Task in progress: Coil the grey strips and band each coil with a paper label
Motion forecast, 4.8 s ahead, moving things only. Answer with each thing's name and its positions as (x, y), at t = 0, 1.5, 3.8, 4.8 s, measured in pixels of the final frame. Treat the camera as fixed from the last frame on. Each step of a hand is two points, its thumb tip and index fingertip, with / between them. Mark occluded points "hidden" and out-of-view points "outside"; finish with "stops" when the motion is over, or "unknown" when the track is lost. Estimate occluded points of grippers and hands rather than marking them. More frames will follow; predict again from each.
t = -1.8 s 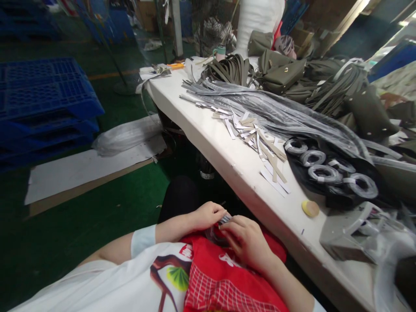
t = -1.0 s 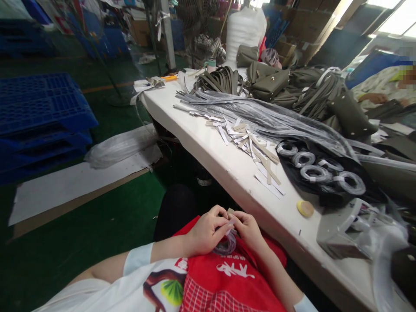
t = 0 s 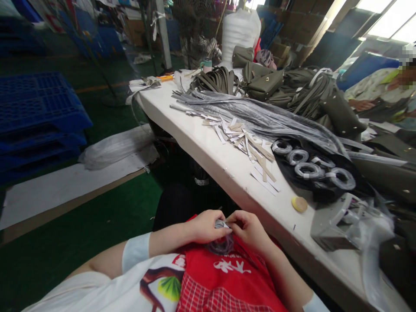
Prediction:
grey strip coil: (220, 239) (253, 215) (331, 173) hidden
white paper label: (223, 224) (244, 219) hidden hidden
left hand: (231, 231)/(225, 226) (249, 210)/(243, 209) (235, 196)/(237, 191) (231, 151)/(228, 148)
right hand: (231, 225)/(228, 227) (341, 246)/(334, 251) (321, 175)/(324, 176) (317, 140)/(322, 140)

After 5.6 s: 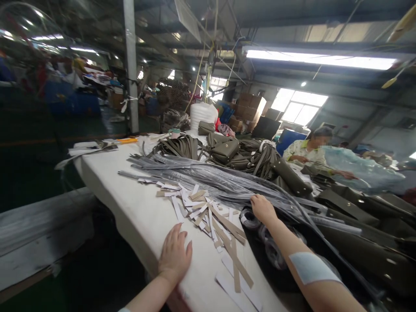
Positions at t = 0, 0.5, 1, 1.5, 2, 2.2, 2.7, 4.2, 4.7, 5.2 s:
grey strip in clear sleeve: hidden (254, 193) outside outside outside outside outside hidden hidden outside
left hand: (188, 241)/(187, 235) (187, 245)/(188, 236) (125, 282)/(172, 258) outside/(50, 247) outside outside outside unknown
right hand: (254, 200)/(252, 201) (251, 187)/(253, 192) outside outside (150, 289)/(140, 295) (148, 311)/outside outside unknown

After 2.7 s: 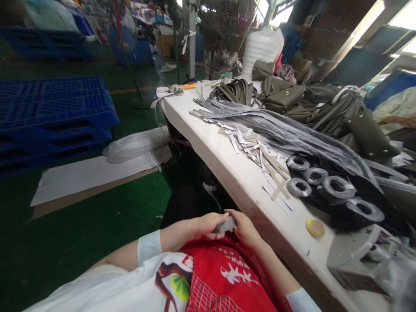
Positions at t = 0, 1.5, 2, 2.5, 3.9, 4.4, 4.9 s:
grey strip in clear sleeve: (226, 225) hidden hidden (251, 200) (232, 179) (242, 206) (243, 201)

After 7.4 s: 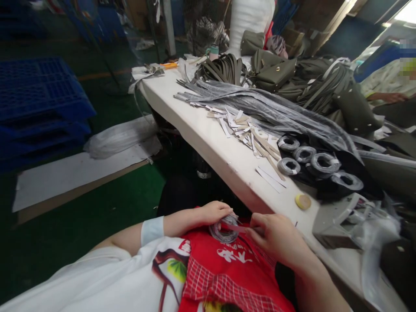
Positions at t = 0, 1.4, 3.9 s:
grey strip in clear sleeve: (224, 228) (225, 233) (255, 206)
white paper label: (239, 229) (237, 219) (270, 209)
left hand: (235, 210)/(236, 219) (236, 220)/(233, 223) (262, 208)/(255, 206)
right hand: (248, 231)/(255, 237) (233, 214)/(237, 218) (317, 233)/(306, 236)

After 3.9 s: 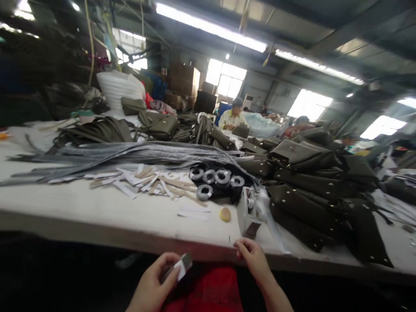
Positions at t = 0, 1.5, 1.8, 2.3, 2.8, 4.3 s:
grey strip in clear sleeve: (180, 270) (172, 266) (170, 262) (175, 263) (171, 266) (173, 271)
white paper label: (180, 270) (175, 263) (171, 264) hidden hidden (174, 262)
left hand: (185, 266)/(183, 268) (170, 262)/(174, 258) (171, 264)/(180, 256) (180, 271)/(186, 263) (174, 267)/(178, 269) (168, 259)/(178, 253)
right hand: (237, 241)/(236, 251) (179, 271)/(178, 280) (194, 256)/(194, 257) (188, 260)/(188, 260) (182, 267)/(181, 267) (178, 269)/(175, 277)

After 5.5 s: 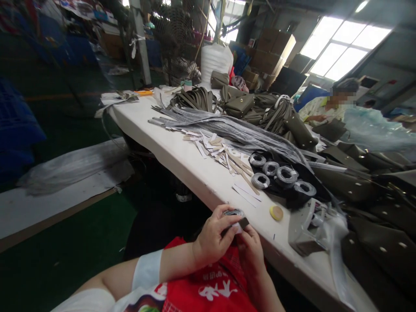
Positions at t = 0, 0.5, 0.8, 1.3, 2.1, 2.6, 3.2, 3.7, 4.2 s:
grey strip in clear sleeve: (235, 222) (239, 216) (278, 189) (284, 182) (290, 174) hidden hidden (296, 173) (296, 173)
grey strip in clear sleeve: hidden hidden hidden hidden hidden hidden (295, 152) (303, 166) hidden
white paper label: (237, 225) (245, 211) hidden hidden hidden hidden hidden hidden hidden
left hand: (235, 229)/(241, 219) (228, 213)/(231, 203) (215, 177)/(210, 171) (213, 167)/(209, 164) (212, 169)/(210, 166) (210, 170)/(210, 167) stops
right hand: (236, 230)/(234, 223) (244, 219)/(240, 213) (275, 192)/(277, 194) (289, 172)/(292, 171) (297, 171)/(298, 172) (263, 150)/(266, 149) (287, 157)/(291, 156) (304, 168)/(307, 172) unknown

